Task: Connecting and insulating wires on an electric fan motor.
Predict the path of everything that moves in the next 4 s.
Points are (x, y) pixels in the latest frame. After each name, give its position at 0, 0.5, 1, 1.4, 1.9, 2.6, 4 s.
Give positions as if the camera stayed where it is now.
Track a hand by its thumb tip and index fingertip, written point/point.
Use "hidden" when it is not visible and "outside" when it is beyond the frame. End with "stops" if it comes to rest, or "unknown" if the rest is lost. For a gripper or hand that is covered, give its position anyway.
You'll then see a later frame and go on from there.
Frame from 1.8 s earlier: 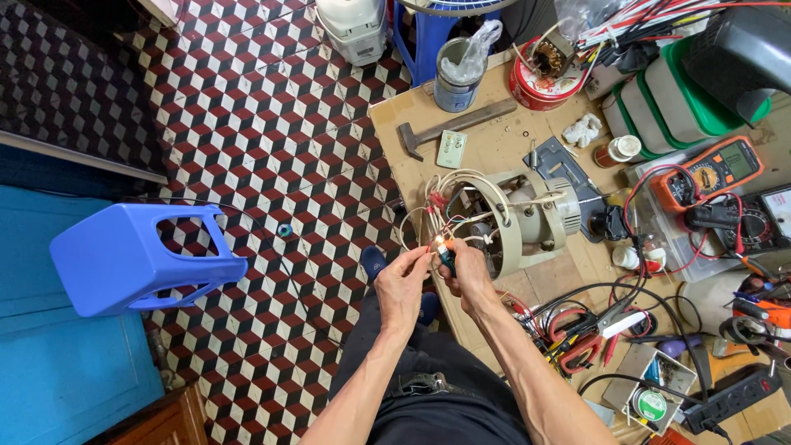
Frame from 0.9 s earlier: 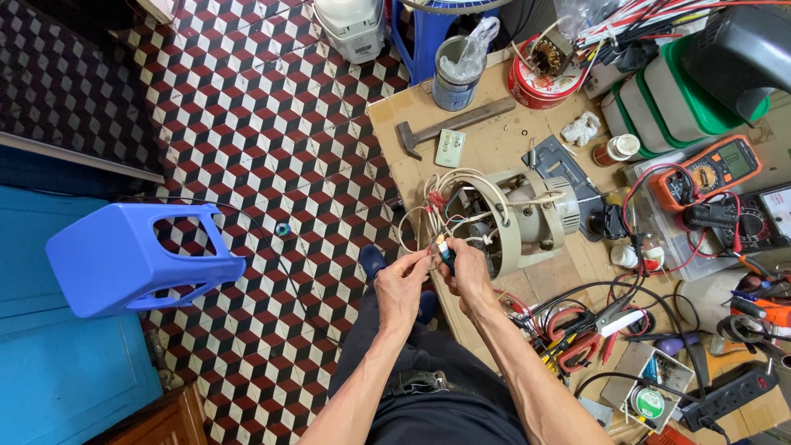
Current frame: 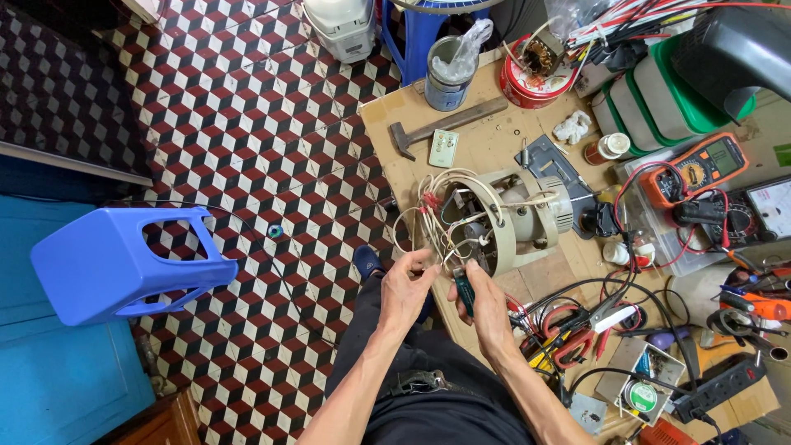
teal lighter: (463, 289) (499, 309) (508, 300) (493, 304) (496, 289) (459, 265) (468, 285)
bundle of motor wires: (429, 227) (437, 232) (443, 223) (446, 216) (440, 222) stops
left hand: (436, 268)/(427, 252) (447, 255)/(443, 249) (434, 266)/(436, 252) (442, 256)/(443, 244) (437, 252)/(436, 251) (446, 246)/(451, 247) (449, 253)/(454, 254)
right hand: (476, 265)/(454, 280) (477, 306)/(482, 315) (486, 296)/(483, 295) (472, 303)/(470, 301) (473, 281)/(474, 274) (455, 275)/(460, 245) (460, 288)/(462, 279)

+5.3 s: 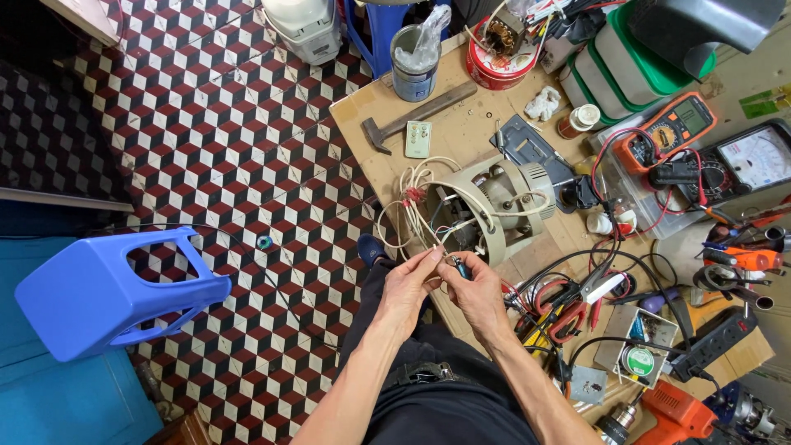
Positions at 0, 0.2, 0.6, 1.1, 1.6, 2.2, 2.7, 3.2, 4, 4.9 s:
teal lighter: (462, 269) (459, 273) (456, 274) (455, 274) (456, 251) (448, 237) (448, 239) (430, 243) (423, 230) (420, 265)
bundle of motor wires: (421, 224) (424, 223) (424, 222) (422, 222) (409, 206) (405, 196) (405, 198) (406, 199) (401, 204) (409, 218)
left hand: (434, 253)/(444, 250) (430, 254)/(442, 255) (428, 251)/(441, 251) (428, 250)/(440, 251) (414, 205)/(425, 212) (411, 215)/(418, 217) (413, 208)/(416, 211) (417, 214)/(425, 217) (402, 221)/(404, 219) (398, 225)/(399, 221)
right hand: (440, 266)/(441, 266) (439, 272)/(441, 268) (436, 274)/(439, 272) (436, 276)/(436, 269) (447, 243)/(442, 249) (431, 228)/(430, 227) (433, 228)/(432, 228) (438, 219)/(429, 220) (436, 217)/(422, 232) (425, 237)/(416, 238)

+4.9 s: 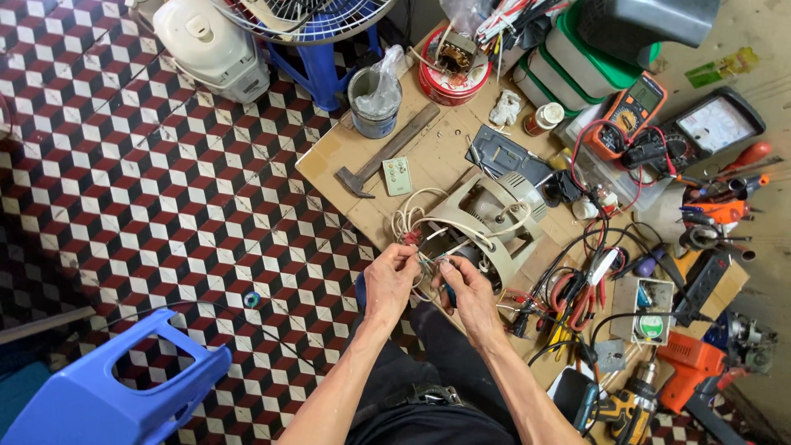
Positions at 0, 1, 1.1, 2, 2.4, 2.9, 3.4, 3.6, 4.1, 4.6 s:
teal lighter: (449, 292) (440, 274) (438, 273) stops
bundle of motor wires: (424, 247) (441, 253) (440, 252) (436, 250) stops
left hand: (416, 257)/(415, 252) (427, 270)/(424, 266) (426, 270)/(422, 265) (428, 271)/(417, 267) (427, 272)/(417, 266) (426, 273)/(415, 269) (426, 273)/(414, 269) (428, 273)/(412, 269) (435, 280)/(439, 278) (441, 275)/(446, 277)

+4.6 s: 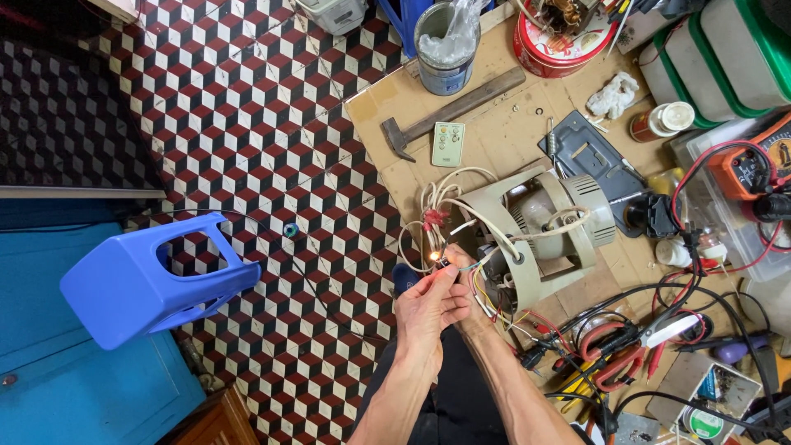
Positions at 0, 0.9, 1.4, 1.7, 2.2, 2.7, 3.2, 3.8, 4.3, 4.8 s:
teal lighter: (445, 265) (440, 263) (442, 262) (441, 263) (436, 264) (443, 257) (432, 362) (467, 328) (423, 277) (436, 273)
bundle of motor wires: (447, 236) (447, 238) (448, 240) (448, 239) (448, 238) (450, 237) (446, 258) (424, 239) (417, 236) (419, 226)
left hand: (449, 270)/(455, 273) (445, 269)/(453, 276) (446, 271)/(453, 277) (445, 272)/(454, 277) (443, 271)/(453, 276) (447, 275)/(457, 280) (407, 244)/(408, 235) (437, 209)/(431, 208) (451, 215)/(448, 215) (443, 206)/(442, 206)
right hand: (451, 249)/(448, 260) (451, 255)/(441, 261) (455, 254)/(445, 264) (462, 261)/(443, 257) (450, 265)/(435, 265) (456, 247)/(438, 254) (408, 379)/(414, 354) (445, 315)/(446, 300) (412, 264)/(434, 248) (421, 257)/(430, 256)

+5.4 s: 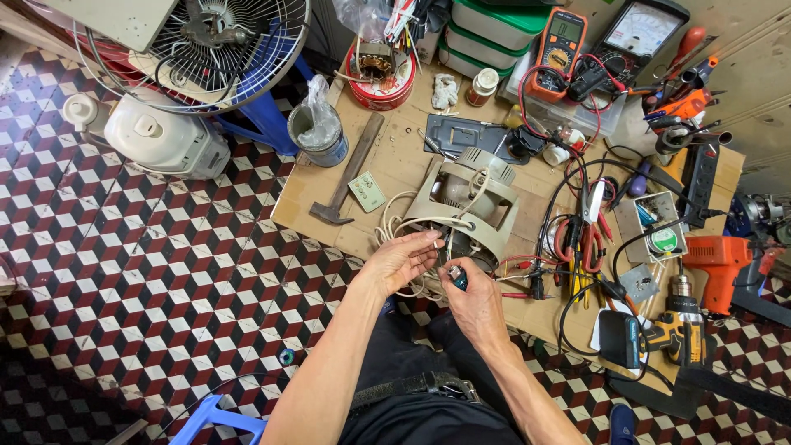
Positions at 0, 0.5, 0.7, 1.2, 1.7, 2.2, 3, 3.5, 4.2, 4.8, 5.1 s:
teal lighter: (457, 277) (459, 275) (459, 276) (459, 274) (453, 255) (459, 251) (458, 254) (459, 255) (540, 295) (496, 312) (491, 305)
bundle of motor wires: (423, 256) (422, 256) (422, 256) (423, 259) (425, 264) (427, 267) (424, 271) (425, 270) (426, 272) (446, 266) (445, 264)
left hand: (433, 234)/(437, 236) (428, 239)/(431, 243) (430, 239)/(428, 245) (430, 243)/(432, 244) (431, 248)/(435, 246) (434, 240)/(435, 246) (431, 233)/(435, 234) (430, 231)/(435, 234) (406, 251)/(412, 259) (465, 291)/(462, 286) (463, 285)/(464, 285)
right hand: (439, 274)/(447, 271) (442, 272)/(449, 268) (440, 273)/(448, 268) (442, 273)/(447, 260) (439, 251)/(447, 249) (438, 248)/(437, 258) (436, 255)/(443, 267) (437, 258)/(445, 271) (513, 282)/(508, 283) (483, 302)/(486, 288) (476, 299)/(480, 290)

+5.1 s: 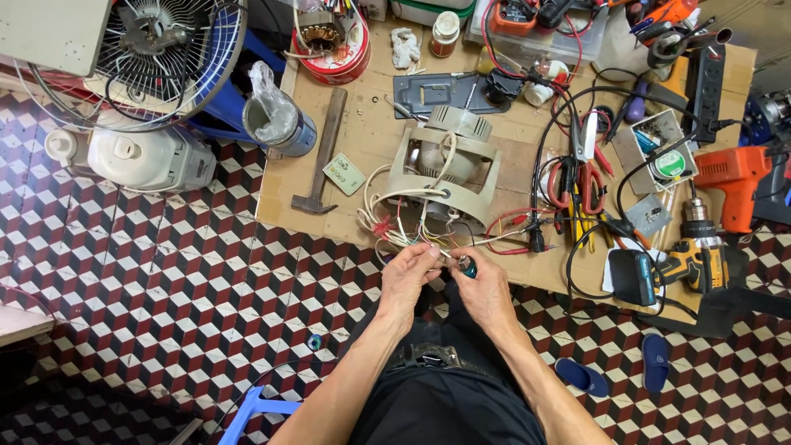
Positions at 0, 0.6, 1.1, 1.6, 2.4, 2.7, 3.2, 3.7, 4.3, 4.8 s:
teal lighter: (466, 266) (465, 265) (462, 267) (462, 267) (462, 263) (460, 264) (460, 264) (513, 274) (502, 263) (497, 258)
left hand: (433, 251)/(437, 249) (435, 250)/(441, 252) (415, 241)/(421, 246) (414, 243)/(419, 245) (424, 247)/(429, 249) (417, 246)/(423, 249) (423, 248)/(428, 251) (421, 254)/(423, 252) (435, 276)/(436, 280) (431, 276)/(429, 270)
right hand: (449, 262)/(454, 252) (447, 262)/(451, 256) (442, 263)/(445, 262) (443, 263)/(444, 261) (443, 258)/(447, 253) (443, 263)/(447, 257) (442, 262)/(445, 257) (493, 268)/(487, 257) (480, 260)/(478, 249) (477, 257)/(477, 245)

